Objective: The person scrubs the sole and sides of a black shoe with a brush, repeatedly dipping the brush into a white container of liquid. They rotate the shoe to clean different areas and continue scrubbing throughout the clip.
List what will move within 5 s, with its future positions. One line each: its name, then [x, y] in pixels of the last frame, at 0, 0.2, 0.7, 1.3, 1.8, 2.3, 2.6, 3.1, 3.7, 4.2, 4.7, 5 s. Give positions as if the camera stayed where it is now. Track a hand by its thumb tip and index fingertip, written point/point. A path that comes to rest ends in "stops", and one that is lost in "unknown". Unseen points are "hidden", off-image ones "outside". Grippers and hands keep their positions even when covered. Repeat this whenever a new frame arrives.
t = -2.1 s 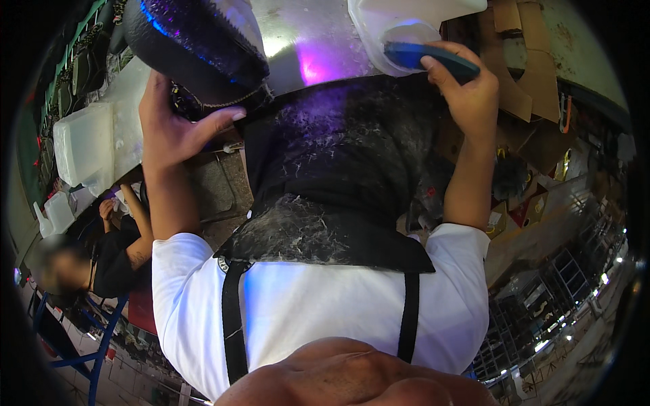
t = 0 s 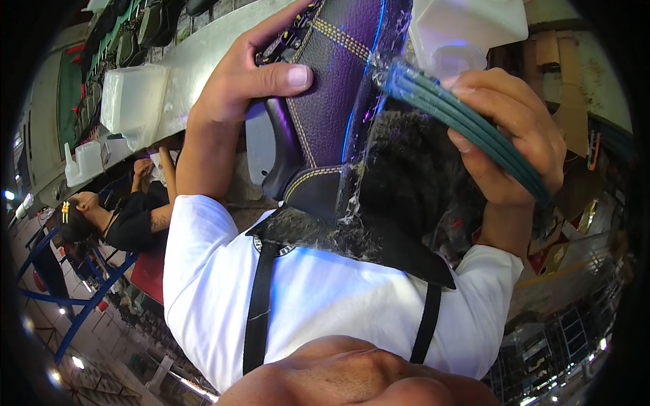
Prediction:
teal scrubbing brush: [459, 120] [444, 149] [450, 129] [441, 158] [469, 165] [517, 140] [543, 128] [536, 119] [511, 115] [496, 127] [506, 149] [555, 120]
black leather shoe with yellow stitching: [333, 101] [326, 108] [324, 105] [323, 99] [326, 89] [327, 72] [322, 63] [308, 88] [329, 110] [325, 114] [330, 115] [314, 104]
left hand: [296, 80]/[317, 2] [309, 69]/outside [309, 65]/outside [301, 48]/outside [310, 22]/[324, 4] [294, 17]/[324, 20] [293, 21]/[339, 28] [309, 99]/[350, 113] [353, 124]/[389, 143] [355, 128]/[387, 152] [331, 132]/[379, 143] [251, 97]/[290, 44]
right hand: [452, 129]/[468, 92] [432, 164]/[443, 124] [442, 148]/[446, 110] [433, 177]/[439, 139] [455, 186]/[455, 131] [523, 163]/[502, 116] [547, 164]/[521, 117] [558, 140]/[525, 100] [520, 128]/[498, 101] [501, 142]/[489, 120] [514, 158]/[502, 148] [558, 144]/[558, 104]

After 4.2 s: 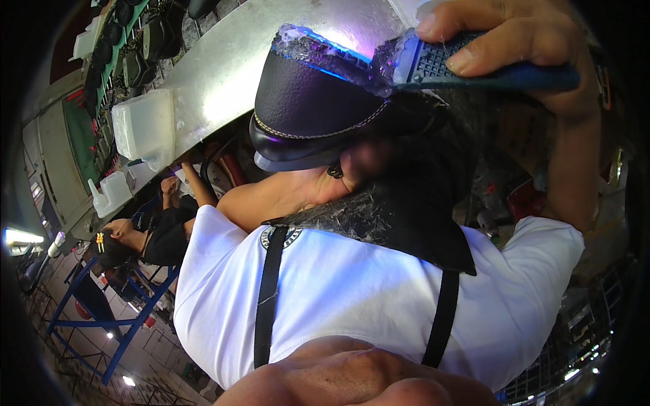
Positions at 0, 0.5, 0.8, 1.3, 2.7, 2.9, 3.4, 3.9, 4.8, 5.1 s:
teal scrubbing brush: [472, 67] [501, 94] [553, 57] hidden hidden hidden hidden outside [476, 41] [410, 90]
black leather shoe with yellow stitching: [327, 99] [331, 100] [314, 93] [222, 25] [178, 13] [178, 13] [178, 13] hidden hidden hidden
black leather shoe with yellow stitching: hidden hidden hidden hidden [123, 61] [123, 61] [135, 48] [104, 29] [267, 65] [301, 94]
left hand: [350, 107]/[386, 123] [322, 115]/[374, 116] [237, 100]/[263, 43] [239, 34]/outside [213, 6]/outside [138, 12]/[116, 7] [162, 16]/[148, 1] [150, 11]/[96, 10] [256, 73]/[242, 29] [286, 120]/[266, 93]
right hand: [484, 83]/[462, 61] [513, 103]/[496, 94] [562, 83]/[550, 39] unknown

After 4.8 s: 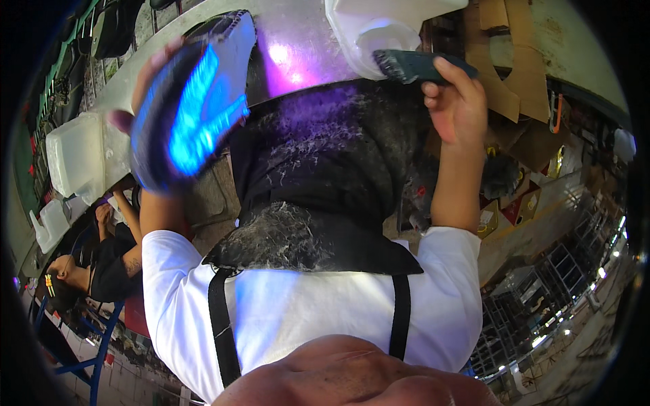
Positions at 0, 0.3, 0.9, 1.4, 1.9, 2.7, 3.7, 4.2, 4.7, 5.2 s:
teal scrubbing brush: [422, 67] [344, 121] [300, 144] [296, 138] [300, 48] [296, 89] [305, 194] [323, 101] [359, 87] [382, 176]
black leather shoe with yellow stitching: [193, 101] [230, 124] [234, 133] [233, 136] [236, 133] [234, 135] [244, 139] [246, 123] [248, 112] [260, 108]
left hand: [182, 111]/[169, 56] [215, 160]/[192, 135] [229, 154]/[198, 161] [224, 163]/[198, 172] [227, 167]/[204, 183] [229, 156]/[203, 179] [223, 154]/[229, 136] [225, 109]/[214, 81] [245, 103]/[221, 83] [250, 101]/[236, 61]
right hand: [439, 65]/[434, 65] [363, 104]/[351, 97] [303, 143]/[290, 117] [291, 144]/[286, 122] [286, 56]/[288, 42] [296, 97]/[283, 78] [304, 199]/[302, 174] [333, 130]/[320, 106] [369, 108]/[348, 68] [372, 195]/[367, 150]

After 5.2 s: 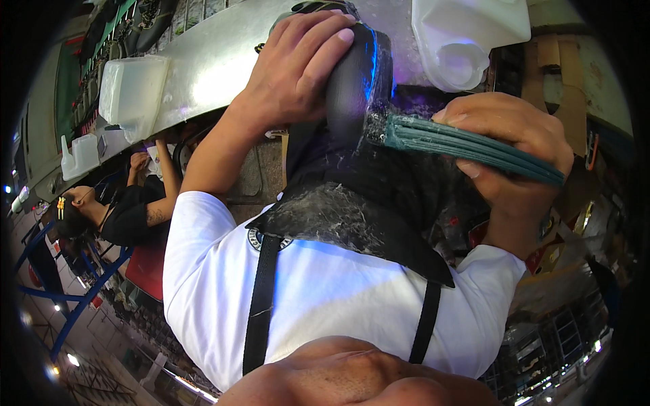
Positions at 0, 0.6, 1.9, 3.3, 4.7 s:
teal scrubbing brush: [467, 144] [524, 120] [412, 55] [451, 16] [476, 93]
black leather shoe with yellow stitching: [355, 79] [371, 47] [314, 20] [312, 35] [283, 34]
left hand: [343, 73]/[357, 28] [349, 93]/outside [306, 56]/outside [302, 38]/outside [275, 62]/[269, 1]
right hand: [454, 162]/[460, 118] [521, 135]/[510, 85] [415, 69]/[404, 31] [415, 15]/outside [473, 94]/[474, 80]

